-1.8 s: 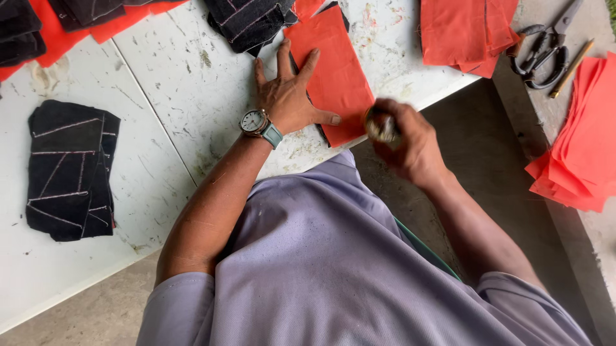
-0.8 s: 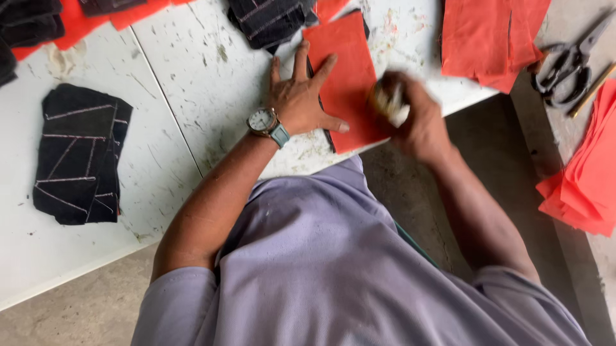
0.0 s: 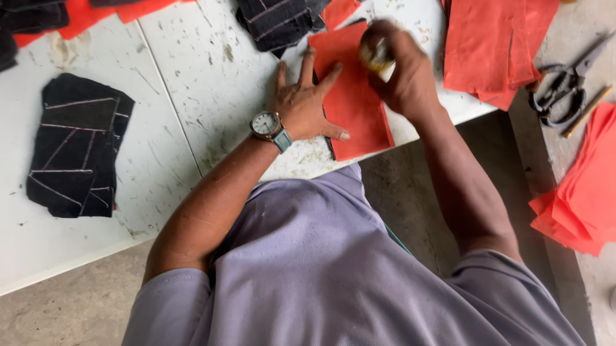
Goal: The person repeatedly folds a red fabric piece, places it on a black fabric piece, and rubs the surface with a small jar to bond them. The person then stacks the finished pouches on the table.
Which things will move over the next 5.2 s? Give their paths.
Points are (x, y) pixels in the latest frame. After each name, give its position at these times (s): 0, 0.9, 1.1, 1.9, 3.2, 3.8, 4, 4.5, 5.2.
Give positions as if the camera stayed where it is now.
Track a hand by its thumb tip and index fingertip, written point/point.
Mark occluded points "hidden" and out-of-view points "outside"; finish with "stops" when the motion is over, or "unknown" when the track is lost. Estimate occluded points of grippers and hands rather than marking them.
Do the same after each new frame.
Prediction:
small yellow glue jar: (376, 53) (377, 23) (370, 128) (357, 36) (384, 67) (348, 41) (332, 52) (356, 36) (395, 78)
black patchwork panel with red lining: (351, 92) (339, 99) (323, 110) (318, 95) (320, 102) (338, 111) (339, 124) (339, 96) (342, 92)
left hand: (342, 141)/(336, 67) (319, 145)/(327, 56) (281, 136)/(325, 88) (334, 123)/(336, 93) (316, 124)/(336, 111) (340, 140)/(319, 77) (341, 147)/(318, 74) (347, 133)/(314, 63) (356, 124)/(318, 55)
right hand: (367, 83)/(375, 41) (360, 45)/outside (366, 144)/(375, 107) (350, 60)/(353, 18) (367, 81)/(389, 27) (338, 68)/(348, 19) (330, 58)/(331, 5) (343, 69)/(349, 24) (378, 111)/(389, 65)

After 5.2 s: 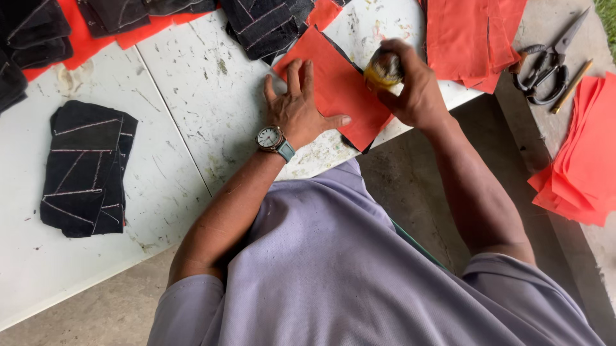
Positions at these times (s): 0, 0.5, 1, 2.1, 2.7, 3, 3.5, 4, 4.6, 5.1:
small yellow glue jar: (384, 70) (418, 82) (413, 108) outside stops
black patchwork panel with red lining: (334, 88) (342, 81) (347, 78) (352, 78) outside outside outside stops
black stitched patchwork panel: hidden hidden hidden outside outside outside outside outside (255, 63) (282, 59)
left hand: (351, 119)/(307, 55) (351, 116)/(309, 52) (349, 122)/(312, 56) (285, 45)/(289, 34) (290, 113)/(289, 108) (255, 112)/(257, 123) (292, 44)/outside outside (175, 47)/(195, 61) (193, 42)/(211, 74)
right hand: (371, 104)/(377, 58) (393, 119)/(407, 75) (388, 129)/(392, 88) (396, 41)/outside (484, 82)/(487, 51) (511, 19)/(507, 7) (427, 56)/outside (390, 41)/outside (319, 68)/(321, 25) (335, 59)/(332, 36)

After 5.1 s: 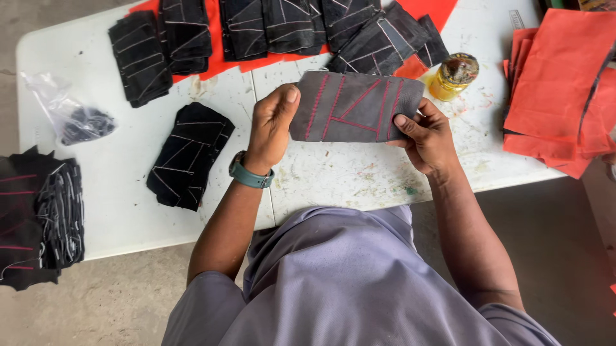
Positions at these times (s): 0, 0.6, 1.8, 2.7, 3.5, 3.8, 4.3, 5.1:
black stitched patchwork panel: (356, 108) (358, 107) (367, 143) (355, 146) (355, 146) (355, 146) (355, 146) (339, 149)
stack of red fabric sheets: (428, 12) (428, 12) (428, 12) (417, 4) (364, 35) (329, 55) (296, 101) (274, 113)
left hand: (293, 87)/(297, 111) (262, 74)/(315, 87) (364, 168)/(366, 139) (369, 100)/(347, 66) (340, 38)/outside (303, 77)/(299, 59) (271, 100)/(235, 76) (317, 96)/(321, 102)
right hand: (398, 116)/(399, 98) (411, 116)/(408, 97) (413, 134)/(446, 96) outside unknown

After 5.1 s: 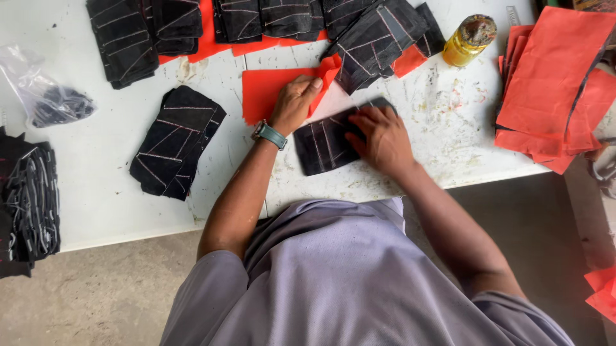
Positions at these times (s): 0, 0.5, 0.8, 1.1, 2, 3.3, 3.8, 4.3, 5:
black stitched patchwork panel: (346, 136) (350, 142) (328, 145) stops
red fabric sheet: (287, 91) (297, 86) (287, 84) (288, 85) (286, 68) hidden (370, 77) (344, 132) (342, 137)
left hand: (319, 80)/(322, 86) (333, 100)/(327, 95) (337, 105)/(323, 95) (335, 114)/(322, 102) (265, 63)/(267, 66) unknown
right hand: (351, 134)/(353, 117) (356, 113)/(362, 101) (344, 101)/(348, 97) (336, 100)/(345, 86) (346, 97)/(343, 76) (410, 88)/(383, 70) (391, 102)/(384, 94) (385, 132)/(392, 109) (392, 141)/(404, 111)

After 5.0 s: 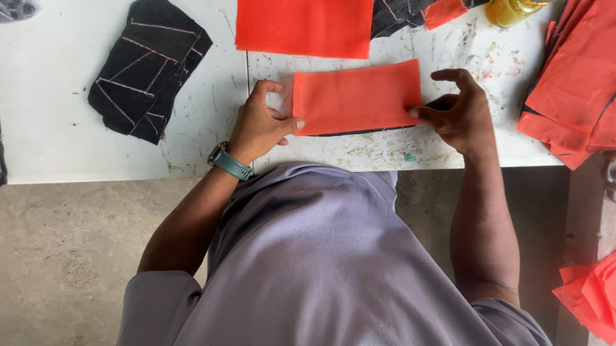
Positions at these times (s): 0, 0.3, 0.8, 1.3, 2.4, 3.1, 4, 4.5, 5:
red fabric sheet: (357, 97) (356, 101) (359, 98) (362, 98) (361, 97) (361, 95) (367, 94) (364, 88) (362, 86)
left hand: (301, 120)/(281, 88) (304, 123)/(285, 91) (305, 122)/(287, 88) (306, 125)/(287, 91) (309, 137)/(316, 133) (319, 143)/(325, 121) (283, 4)/outside (304, 65)/(297, 58) (360, 81)/(359, 66)
right hand: (413, 113)/(436, 79) (413, 116)/(435, 85) (413, 114)/(437, 83) (418, 112)/(444, 82) (419, 128)/(408, 117) (415, 151)/(391, 117) (444, 136)/(461, 102) (420, 71)/(423, 44) (401, 73)/(412, 25)

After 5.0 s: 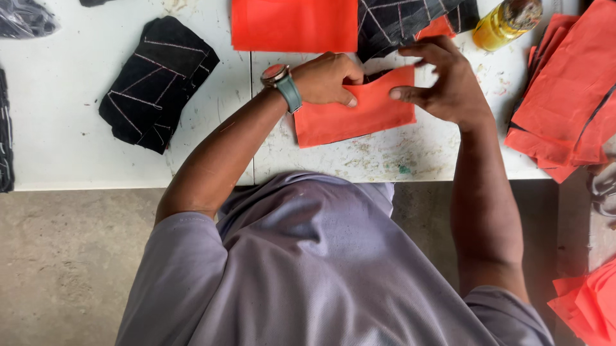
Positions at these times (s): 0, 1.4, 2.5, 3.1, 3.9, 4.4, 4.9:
left hand: (352, 106)/(350, 92) (336, 91)/(324, 85) (301, 95)/(295, 77) (300, 97)/(273, 90) (327, 86)/(325, 81) (393, 121)/(387, 119) (397, 131)/(412, 104)
right hand: (389, 99)/(397, 57) (373, 91)/(383, 86) (328, 115)/(326, 99) (318, 133)/(304, 106) (347, 132)/(339, 112) (410, 88)/(429, 69) (408, 83)/(418, 69)

